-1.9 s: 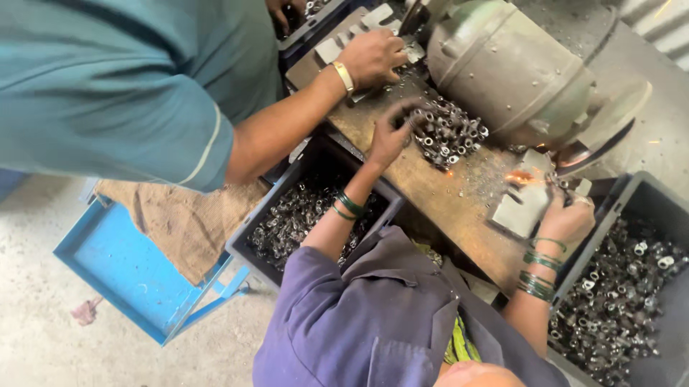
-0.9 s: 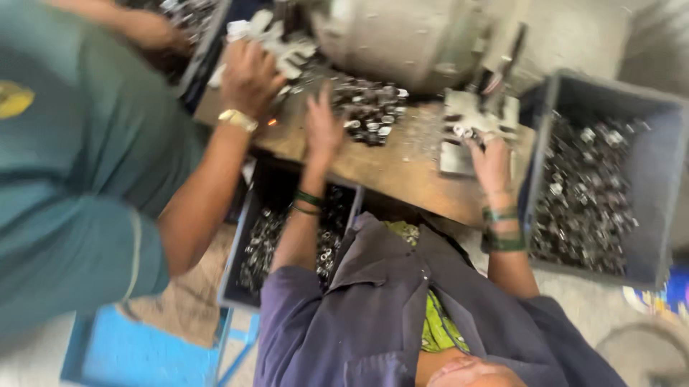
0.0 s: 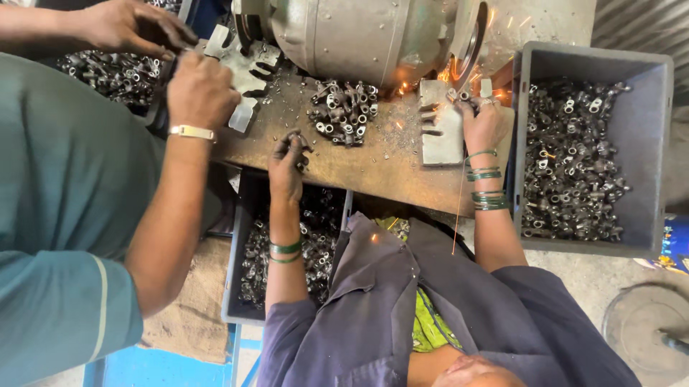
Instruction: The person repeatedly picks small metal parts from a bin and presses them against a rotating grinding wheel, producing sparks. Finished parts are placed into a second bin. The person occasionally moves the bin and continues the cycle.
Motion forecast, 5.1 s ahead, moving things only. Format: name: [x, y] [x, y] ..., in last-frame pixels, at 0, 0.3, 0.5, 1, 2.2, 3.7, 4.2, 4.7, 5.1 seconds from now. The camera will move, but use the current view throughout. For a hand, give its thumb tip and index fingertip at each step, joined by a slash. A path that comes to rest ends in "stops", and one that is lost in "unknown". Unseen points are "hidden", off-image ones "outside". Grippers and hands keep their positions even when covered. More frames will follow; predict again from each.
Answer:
small metal ring-ended part: [464, 98] [461, 93] [460, 87] [427, 110] hidden hidden hidden hidden hidden
small metal ring-ended part: [296, 140] [321, 144] [325, 141] [333, 161] [465, 98] [461, 97] [459, 92] hidden hidden
small metal ring-ended part: hidden hidden hidden hidden hidden hidden [293, 118] [361, 173] [458, 113]
left hand: [296, 139]/[297, 132] [309, 145]/[307, 137] [322, 145]/[318, 137] [323, 167]/[318, 162] [294, 104]/[302, 102] [327, 80]/[322, 71] [298, 110]/[300, 105] [352, 153]/[353, 162] [313, 113]/[310, 96]
right hand: [459, 104]/[473, 102] [460, 99]/[474, 97] [458, 94]/[470, 89] [416, 118]/[430, 111] [454, 98]/[469, 97] [453, 95]/[466, 92] [457, 99]/[471, 95] [363, 182]/[362, 164] [457, 115]/[462, 106]

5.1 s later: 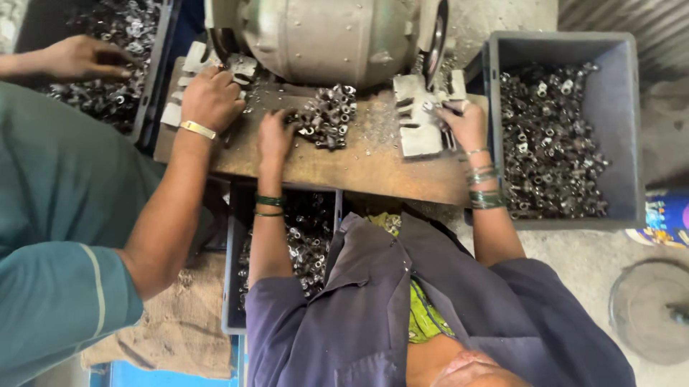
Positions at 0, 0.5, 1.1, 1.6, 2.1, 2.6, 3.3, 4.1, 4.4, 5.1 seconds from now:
small metal ring-ended part: [438, 108] [440, 95] [437, 90] hidden hidden hidden hidden hidden hidden hidden
small metal ring-ended part: hidden [276, 119] [293, 144] [353, 173] [443, 100] [445, 90] [373, 148] hidden hidden hidden
small metal ring-ended part: hidden hidden hidden hidden hidden [286, 146] [326, 159] [439, 91] [441, 89] hidden
small metal ring-ended part: hidden hidden hidden hidden hidden hidden hidden [280, 108] [278, 120] [357, 163]
left hand: [296, 120]/[292, 103] [277, 118]/[271, 112] [291, 145]/[285, 136] [350, 164]/[343, 156] [318, 142]/[291, 123] [295, 142]/[284, 140] [324, 159]/[314, 157] [294, 98]/[271, 82] [291, 120]/[282, 112] [359, 155]/[351, 151]
right hand: [437, 110]/[441, 100] [434, 101]/[446, 97] [435, 92]/[447, 90] [360, 182]/[361, 159] [434, 103]/[447, 101] [436, 93]/[447, 92] [366, 166]/[367, 137] [434, 95]/[446, 92] [436, 94]/[448, 91] [369, 172]/[370, 151]

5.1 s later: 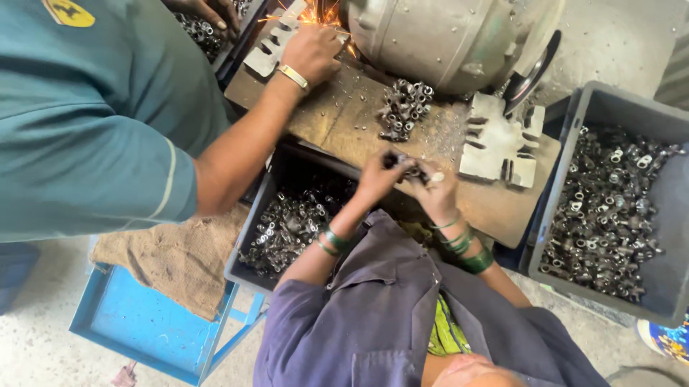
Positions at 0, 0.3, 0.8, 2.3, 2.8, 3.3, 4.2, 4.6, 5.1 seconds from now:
small metal ring-ended part: [403, 164] [508, 142] [514, 125] [521, 129] [532, 120] [524, 115] [497, 154] hidden hidden
left hand: [408, 158]/[400, 151] [392, 149]/[390, 125] [386, 157]/[386, 142] [383, 118]/[368, 103] [391, 127]/[389, 117] [371, 132]/[365, 123] [397, 153]/[388, 130] [368, 134]/[368, 133] [432, 126]/[429, 85]
right hand: [411, 177]/[420, 157] [504, 147]/[516, 145] [503, 127]/[518, 128] [513, 137]/[528, 139] [528, 128]/[542, 127] [520, 123]/[534, 122] [482, 155]/[484, 149] [460, 156]/[473, 141] [516, 152]/[523, 146]

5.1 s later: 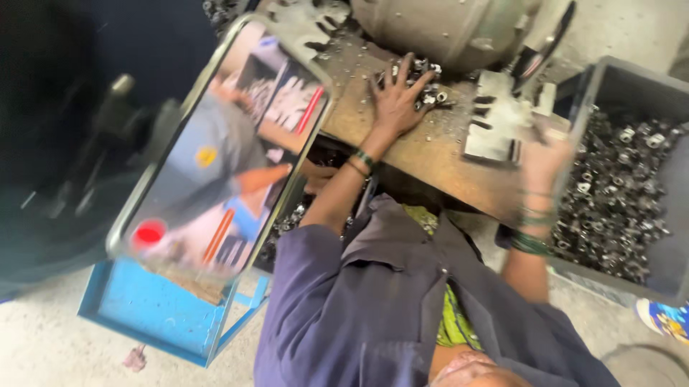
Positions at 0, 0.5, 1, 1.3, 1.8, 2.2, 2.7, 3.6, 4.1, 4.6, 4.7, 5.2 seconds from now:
handful of small metal parts: hidden hidden hidden hidden [545, 202] [534, 217] [533, 223] [591, 200] [396, 83] hidden hidden hidden
left hand: [436, 106]/[434, 63] [521, 189]/[527, 179] [591, 180]/[594, 127] [573, 189]/[585, 127] [537, 224]/[534, 180] [516, 239]/[534, 195] [516, 230]/[526, 196] [593, 182]/[601, 170] [365, 77]/[358, 60] [457, 120]/[458, 71] [486, 197]/[510, 163] [478, 217]/[509, 182]
right hand: [523, 132]/[530, 126] [636, 115]/[663, 107] [566, 162]/[598, 139] [559, 189]/[581, 146] [537, 233]/[556, 195] [533, 246]/[550, 201] [540, 251]/[554, 211] [616, 209]/[620, 190] [409, 124]/[414, 88] [466, 137]/[473, 113] [536, 171]/[560, 159] [486, 214]/[512, 192]

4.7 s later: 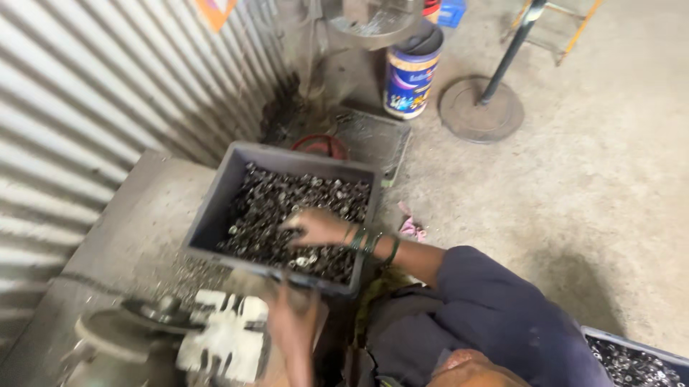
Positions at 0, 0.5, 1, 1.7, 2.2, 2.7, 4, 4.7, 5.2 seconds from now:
handful of small metal parts: hidden [325, 255] [325, 271] [334, 272] [343, 272] [335, 223] outside hidden hidden
left hand: [316, 296]/[284, 275] [344, 275]/[311, 246] [342, 280]/[310, 251] [343, 281]/[316, 257] [351, 284]/[328, 262] [343, 223]/[316, 224] outside [318, 313]/[297, 301] [264, 217]/[240, 218]
right hand: [291, 251]/[282, 231] [341, 268]/[321, 241] [346, 277]/[314, 259] [354, 274]/[328, 260] [361, 274]/[340, 264] [342, 223]/[336, 219] outside [312, 238]/[299, 215] [262, 221]/[253, 208]

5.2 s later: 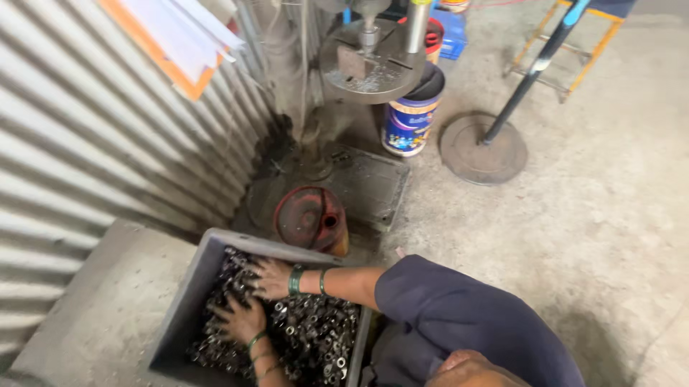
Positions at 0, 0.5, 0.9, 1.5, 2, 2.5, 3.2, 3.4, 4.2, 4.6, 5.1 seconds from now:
handful of small metal parts: hidden hidden [285, 322] [293, 326] [297, 325] [302, 312] [283, 262] [241, 328] outside outside outside
left hand: [249, 287]/[222, 286] [285, 325]/[248, 312] [302, 331]/[261, 314] [309, 342]/[275, 308] [310, 346]/[279, 313] [314, 327]/[287, 302] [296, 277]/[266, 266] [258, 340]/[234, 329] outside outside outside
right hand: [245, 295]/[236, 279] [296, 335]/[257, 302] [311, 333]/[276, 305] [318, 325]/[294, 313] [319, 319]/[301, 312] [314, 303]/[304, 297] [280, 254]/[269, 249] [240, 317]/[224, 310] outside outside outside

